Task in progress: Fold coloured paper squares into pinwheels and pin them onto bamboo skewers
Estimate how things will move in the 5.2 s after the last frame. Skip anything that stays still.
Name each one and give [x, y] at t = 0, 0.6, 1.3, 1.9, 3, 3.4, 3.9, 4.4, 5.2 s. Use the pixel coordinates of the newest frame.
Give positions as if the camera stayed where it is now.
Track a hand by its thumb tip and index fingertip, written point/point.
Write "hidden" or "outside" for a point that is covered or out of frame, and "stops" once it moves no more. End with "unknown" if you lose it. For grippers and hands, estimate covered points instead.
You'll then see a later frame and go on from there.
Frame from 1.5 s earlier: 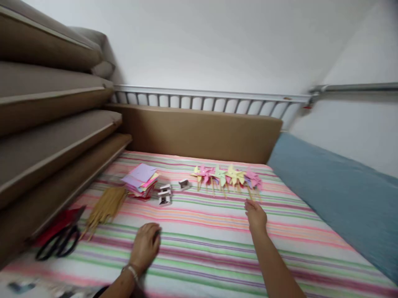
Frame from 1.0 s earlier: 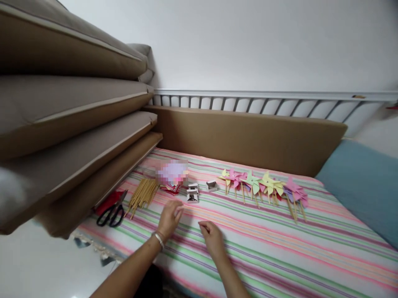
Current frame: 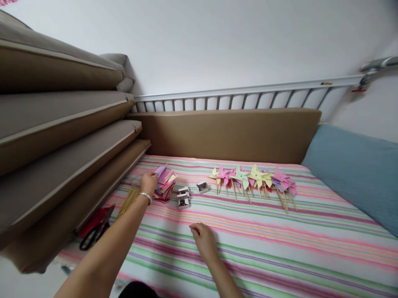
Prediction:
lavender paper square: [160, 172] [194, 191] [200, 205] [202, 205] [208, 228] [195, 206] [190, 198] [188, 199] [195, 205]
left hand: [157, 175]/[157, 175] [182, 198]/[181, 198] [184, 195]/[194, 198] [185, 198]/[193, 202] [192, 202]/[204, 216] [191, 202]/[192, 200] [187, 201]/[187, 199] [187, 202]/[186, 201] [195, 206]/[195, 205]
right hand: [193, 229]/[189, 229] [210, 195]/[200, 196] [204, 203]/[203, 202] [206, 202]/[205, 200] [205, 213]/[211, 220] [215, 200]/[214, 196] [191, 217]/[184, 213] [191, 217]/[185, 215] [198, 209]/[197, 210]

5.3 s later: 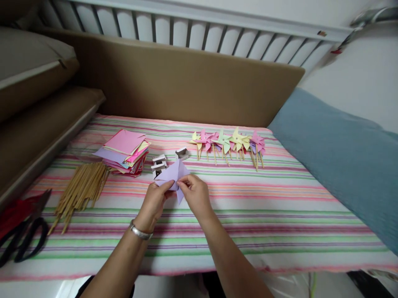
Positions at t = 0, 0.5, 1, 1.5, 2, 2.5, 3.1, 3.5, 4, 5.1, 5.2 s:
lavender paper square: [175, 177] [176, 179] [178, 186] [183, 182] [168, 178] [161, 177] [174, 182] [174, 183] [173, 183] [182, 201] [181, 201]
left hand: [176, 181]/[175, 179] [179, 184]/[176, 177] [179, 187]/[178, 180] [182, 185]/[182, 182] [168, 178]/[166, 177] [161, 176]/[158, 176] [176, 186]/[175, 185] [176, 188]/[177, 186] [177, 188]/[175, 188] [176, 203]/[179, 203] [176, 204]/[180, 204]
right hand: [179, 182]/[178, 183] [179, 183]/[183, 168] [183, 183]/[190, 162] [184, 181]/[191, 163] [188, 178]/[193, 163] [171, 192]/[168, 193] [176, 187]/[176, 189] [178, 187]/[176, 188] [178, 186]/[176, 187] [183, 198]/[181, 173] [182, 201]/[179, 174]

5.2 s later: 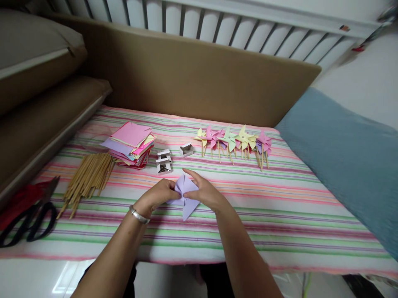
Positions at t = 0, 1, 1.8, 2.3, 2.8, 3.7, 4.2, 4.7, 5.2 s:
lavender paper square: [185, 195] [181, 178] [176, 177] [178, 178] [177, 179] [181, 177] [184, 184] [170, 168] [170, 168]
left hand: [180, 197]/[184, 198] [181, 176]/[180, 174] [177, 176]/[176, 176] [182, 179]/[181, 178] [182, 180]/[181, 179] [182, 177]/[183, 176] [184, 180]/[185, 177] [171, 168]/[169, 164] [172, 169]/[170, 164]
right hand: [186, 195]/[183, 169] [187, 175]/[192, 162] [181, 182]/[179, 182] [182, 182]/[182, 183] [182, 182]/[182, 183] [186, 176]/[184, 174] [187, 179]/[186, 178] [176, 188]/[171, 183] [175, 186]/[172, 187]

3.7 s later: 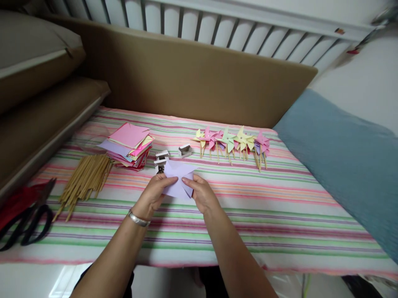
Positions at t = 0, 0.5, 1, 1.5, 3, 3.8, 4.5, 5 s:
lavender paper square: [179, 179] [182, 185] [168, 170] [168, 170] [180, 183] [179, 179] [167, 172] [177, 177]
left hand: [180, 178]/[181, 177] [182, 181]/[183, 178] [169, 170]/[168, 166] [170, 170]/[168, 166] [181, 184]/[180, 174] [180, 177]/[179, 175] [168, 172]/[167, 171] [179, 181]/[178, 179]
right hand: [184, 178]/[182, 175] [185, 181]/[184, 179] [174, 189]/[169, 184] [173, 188]/[170, 189] [184, 182]/[190, 160] [183, 176]/[192, 161] [178, 184]/[174, 186] [181, 182]/[180, 183]

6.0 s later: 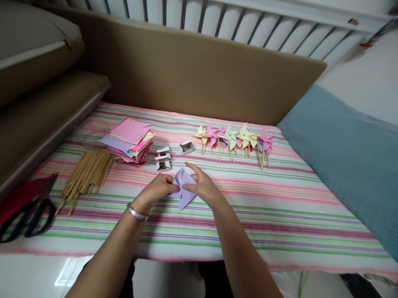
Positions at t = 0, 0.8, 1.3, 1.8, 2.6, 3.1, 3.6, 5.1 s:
lavender paper square: [184, 187] [190, 177] [176, 173] [166, 169] [175, 176] [176, 178] [176, 179] [180, 175]
left hand: [181, 189]/[180, 189] [183, 173]/[183, 172] [175, 171]/[174, 170] [167, 168]/[166, 166] [179, 177]/[178, 175] [182, 179]/[182, 178] [182, 181]/[181, 180] [180, 174]/[179, 172]
right hand: [184, 186]/[185, 163] [190, 173]/[197, 157] [189, 169]/[196, 157] [180, 180]/[176, 180] [182, 179]/[179, 180] [183, 179]/[181, 179] [182, 180]/[182, 180] [186, 173]/[191, 162]

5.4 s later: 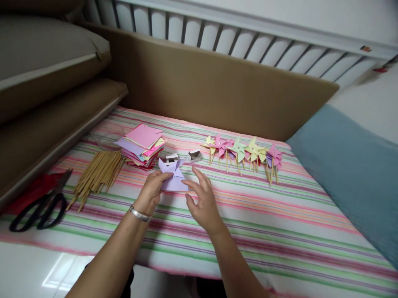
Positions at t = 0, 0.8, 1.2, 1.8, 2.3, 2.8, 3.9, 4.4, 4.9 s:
lavender paper square: [174, 175] [173, 177] [181, 181] [184, 183] [185, 184] [186, 183] [131, 151] [153, 159] [160, 163]
left hand: [176, 174]/[174, 173] [176, 175]/[176, 172] [184, 182]/[183, 180] [188, 187]/[188, 183] [190, 187]/[190, 186] [187, 183]/[186, 182] [133, 152]/[131, 150] [153, 159]/[152, 156] [161, 163]/[160, 160]
right hand: [190, 194]/[182, 182] [189, 189]/[185, 188] [190, 187]/[186, 186] [191, 186]/[188, 186] [193, 186]/[193, 178] [202, 178]/[202, 174] [173, 173]/[170, 175] unknown

